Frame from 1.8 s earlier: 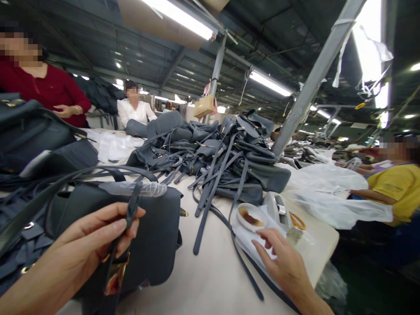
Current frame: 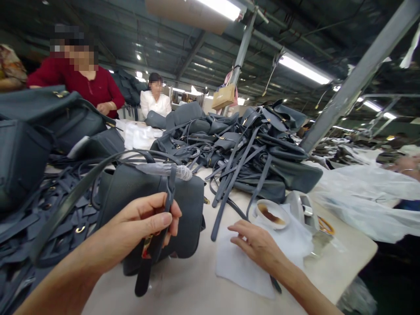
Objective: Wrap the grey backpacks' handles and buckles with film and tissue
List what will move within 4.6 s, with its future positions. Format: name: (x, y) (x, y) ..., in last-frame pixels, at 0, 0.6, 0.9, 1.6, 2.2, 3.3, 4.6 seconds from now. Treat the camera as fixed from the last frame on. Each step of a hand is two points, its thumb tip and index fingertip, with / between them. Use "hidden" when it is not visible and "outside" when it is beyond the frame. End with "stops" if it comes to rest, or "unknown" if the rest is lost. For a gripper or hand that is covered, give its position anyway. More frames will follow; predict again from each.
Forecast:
grey backpack with gold buckle and hanging tag: (154, 212) (154, 213) (154, 214) (154, 214) (154, 214) (150, 215) (149, 220)
white tissue sheet: (243, 262) (238, 268) (238, 266) (240, 265) (241, 257) (175, 295) (149, 309)
white tissue sheet: (240, 270) (226, 285) (226, 285) (226, 285) hidden hidden hidden
left hand: (177, 214)/(177, 219) (174, 216)/(177, 218) (205, 309)/(214, 248) (214, 252)/(209, 233) (233, 273)/(236, 236) (175, 192)/(176, 193) (151, 236)/(149, 220)
right hand: (233, 239)/(228, 237) (230, 237)/(235, 245) (230, 233)/(234, 241) (238, 240)/(243, 250) (240, 237)/(238, 247) (192, 257)/(203, 264) (152, 224)/(158, 210)

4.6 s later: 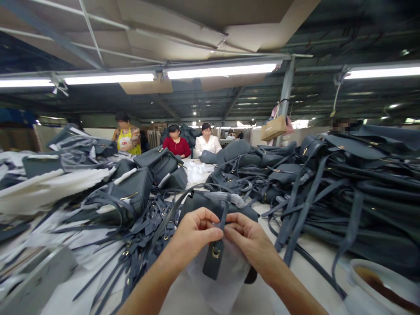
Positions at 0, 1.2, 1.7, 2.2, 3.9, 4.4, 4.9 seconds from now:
white tissue sheet: (224, 276) (232, 252) (232, 251) (231, 251) (264, 247) (243, 255) (226, 259)
left hand: (222, 234)/(219, 226) (230, 245)/(228, 242) (231, 244)/(230, 239) (220, 239)/(225, 241) (251, 240)/(251, 240) (241, 218)/(239, 223) (234, 232)/(224, 237)
right hand: (222, 227)/(223, 224) (239, 217)/(233, 212) (230, 240)/(244, 218) (241, 247)/(247, 216) unknown

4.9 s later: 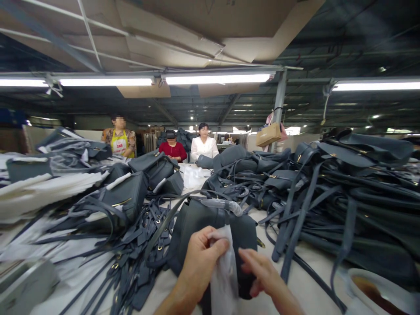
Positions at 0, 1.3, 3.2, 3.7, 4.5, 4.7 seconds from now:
grey backpack with gold buckle and hanging tag: (211, 245) (205, 243) (206, 236) (207, 235) (201, 240) (200, 239)
white tissue sheet: (224, 273) (215, 268) (216, 263) (216, 262) (222, 239) (221, 237)
piece of clear tape: hidden hidden outside outside (223, 236) (222, 235)
left hand: (231, 242)/(221, 247) (224, 238)/(220, 234) (230, 237)/(221, 236) (229, 236)/(220, 233) (218, 239)/(221, 242) (217, 242)/(215, 233)
right hand: (250, 258)/(240, 242) (232, 225)/(222, 236) outside outside (220, 235)/(230, 250) (219, 234)/(230, 250)

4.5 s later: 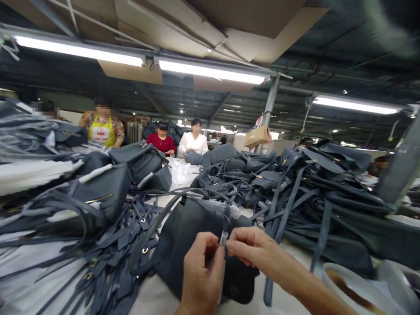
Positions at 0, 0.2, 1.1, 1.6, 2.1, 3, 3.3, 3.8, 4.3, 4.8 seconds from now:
white tissue sheet: (222, 245) (222, 244) (219, 271) (219, 270) (216, 269) (219, 241) (222, 240) (216, 272) (217, 274) (217, 282)
left hand: (218, 246)/(221, 249) (217, 249)/(216, 240) (221, 244)/(228, 251) (223, 247)/(229, 247) (219, 241)/(220, 250) (217, 248)/(224, 231) (219, 248)/(230, 238) (226, 241)/(224, 238) (222, 244)/(207, 237) (227, 246)/(214, 246)
right hand: (223, 243)/(232, 258) (223, 242)/(233, 258) (230, 244)/(232, 257) (224, 244)/(235, 259) (228, 244)/(234, 258) (222, 234)/(232, 251) (222, 234)/(233, 252) (218, 233)/(220, 241) (223, 231)/(219, 223) (219, 238)/(214, 223)

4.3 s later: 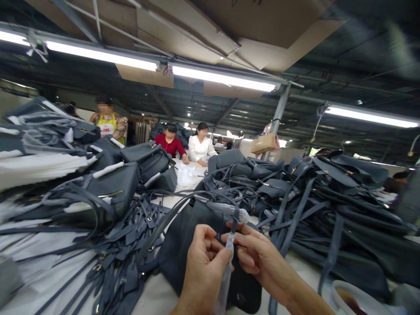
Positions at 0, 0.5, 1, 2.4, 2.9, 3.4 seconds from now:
grey backpack with gold buckle and hanging tag: (205, 250) (207, 252) (210, 252) (246, 258) (218, 159) (219, 169)
white tissue sheet: (225, 276) (226, 284) (217, 286) hidden hidden hidden
left hand: (231, 247)/(216, 239) (236, 249)/(222, 248) (240, 258)/(226, 251) (246, 281)/(241, 298) (212, 139)/(207, 133) (268, 259)/(270, 264)
right hand: (233, 234)/(228, 227) (230, 240)/(223, 226) (234, 252)/(222, 236) unknown

